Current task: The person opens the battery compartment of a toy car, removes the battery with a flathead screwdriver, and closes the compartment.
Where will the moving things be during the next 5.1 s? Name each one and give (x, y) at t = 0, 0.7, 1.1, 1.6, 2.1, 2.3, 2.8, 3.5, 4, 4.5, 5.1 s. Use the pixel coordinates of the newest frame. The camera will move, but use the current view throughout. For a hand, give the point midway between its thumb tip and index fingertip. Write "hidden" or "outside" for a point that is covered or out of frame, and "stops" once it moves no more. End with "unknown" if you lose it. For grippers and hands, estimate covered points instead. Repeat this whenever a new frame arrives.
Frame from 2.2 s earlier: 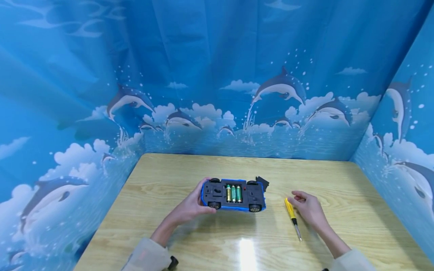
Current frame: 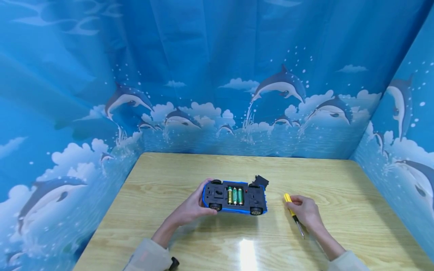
blue toy car: hidden (237, 199) (238, 201) (241, 204) (245, 205) (246, 205) (246, 207) (246, 210) (248, 213) (247, 208) (244, 203)
yellow-handled screwdriver: (292, 212) (292, 194) (287, 187) (275, 178) (264, 172) (259, 172) (251, 174) (248, 175) (248, 174) (257, 171) (258, 184)
green and gold battery: hidden (232, 198) (233, 199) (236, 202) (240, 203) (241, 203) (241, 204) (241, 208) (243, 210) (241, 205) (240, 200)
green and gold battery: hidden (237, 198) (239, 199) (241, 202) (245, 204) (246, 204) (246, 205) (246, 208) (248, 212) (247, 206) (245, 200)
right hand: (288, 202) (289, 183) (285, 174) (275, 165) (265, 161) (260, 162) (252, 166) (247, 166) (247, 164) (259, 160) (260, 174)

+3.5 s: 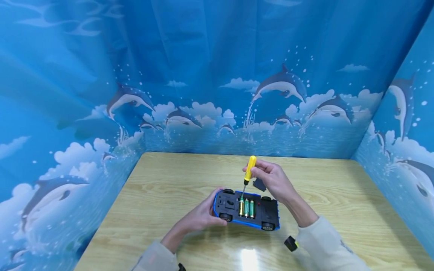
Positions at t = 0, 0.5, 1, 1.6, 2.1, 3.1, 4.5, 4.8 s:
blue toy car: (246, 209) (249, 212) (247, 207) (245, 202) (245, 202) (240, 197) (244, 202) (245, 203)
yellow-handled screwdriver: (248, 175) (249, 173) (258, 170) (259, 183) (257, 187) (255, 200) (269, 182) (267, 183)
green and gold battery: (241, 207) (243, 209) (242, 204) (240, 200) (241, 199) (236, 196) (239, 199) (239, 201)
green and gold battery: (247, 208) (249, 211) (247, 205) (246, 200) (245, 200) (241, 196) (244, 199) (245, 201)
left hand: (227, 206) (228, 208) (226, 203) (225, 199) (226, 199) (222, 196) (222, 198) (223, 199)
right hand: (247, 165) (248, 163) (260, 160) (260, 174) (257, 179) (256, 200) (273, 178) (270, 178)

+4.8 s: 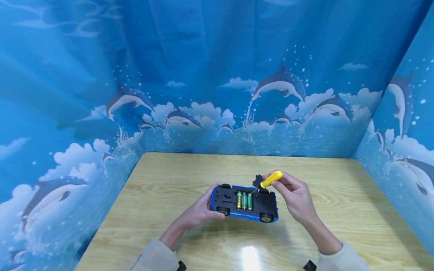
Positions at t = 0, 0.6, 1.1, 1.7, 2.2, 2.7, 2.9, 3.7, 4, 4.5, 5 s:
yellow-handled screwdriver: (267, 182) (260, 182) (258, 175) (255, 171) (256, 172) (256, 173) (260, 170) (286, 174) (288, 179) (289, 184) (287, 187)
right hand: (270, 178) (265, 176) (261, 165) (258, 161) (257, 161) (258, 166) (263, 162) (290, 167) (292, 172) (291, 176) (288, 179)

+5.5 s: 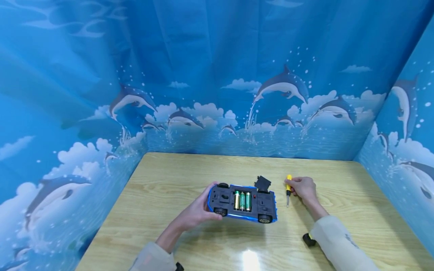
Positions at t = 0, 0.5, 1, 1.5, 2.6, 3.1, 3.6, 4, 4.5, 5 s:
yellow-handled screwdriver: (288, 189) (289, 190) (296, 195) stops
green and gold battery: (237, 200) (236, 200) (236, 201) (237, 200) (239, 201) (243, 203) stops
green and gold battery: (242, 200) (241, 200) (242, 201) (242, 200) (246, 202) (249, 204) (250, 205) (251, 206) (251, 201) (251, 200)
left hand: (220, 200) (220, 199) (220, 200) (220, 199) (223, 200) (227, 202) (227, 202) (230, 203) stops
right hand: (287, 183) (286, 183) (289, 181) (286, 173) (297, 175) (279, 180) (259, 186) (250, 194) (245, 198) (244, 201)

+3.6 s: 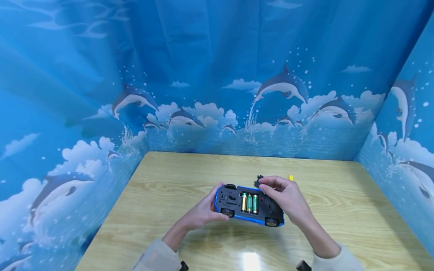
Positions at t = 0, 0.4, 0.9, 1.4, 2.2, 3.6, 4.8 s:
blue toy car: (249, 205) (248, 205) (245, 204) (245, 205) (243, 205) (243, 198) (236, 195)
green and gold battery: (244, 202) (245, 202) (245, 202) (245, 202) (246, 201) (275, 181) (282, 209)
green and gold battery: (250, 203) (251, 204) (250, 199) (251, 199) hidden (243, 197) (236, 194)
left hand: (227, 200) (229, 201) (230, 200) (231, 201) (229, 201) (221, 195) (214, 194)
right hand: (259, 184) (250, 192) (245, 196) (244, 199) (244, 198) (276, 180) (281, 204)

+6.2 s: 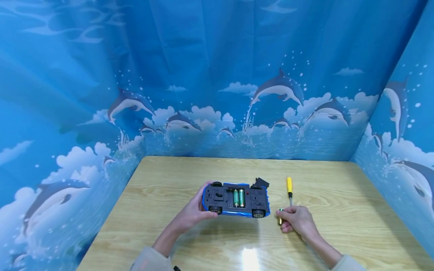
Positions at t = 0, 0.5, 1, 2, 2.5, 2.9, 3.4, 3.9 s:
green and gold battery: (236, 198) (236, 199) (237, 200) (241, 202) (242, 202) (243, 202) (243, 200) (245, 204)
left hand: (214, 197) (215, 199) (215, 199) (220, 201) stops
right hand: (278, 214) (279, 214) (281, 209) (260, 197) (247, 204) (244, 208) (244, 205) (242, 208)

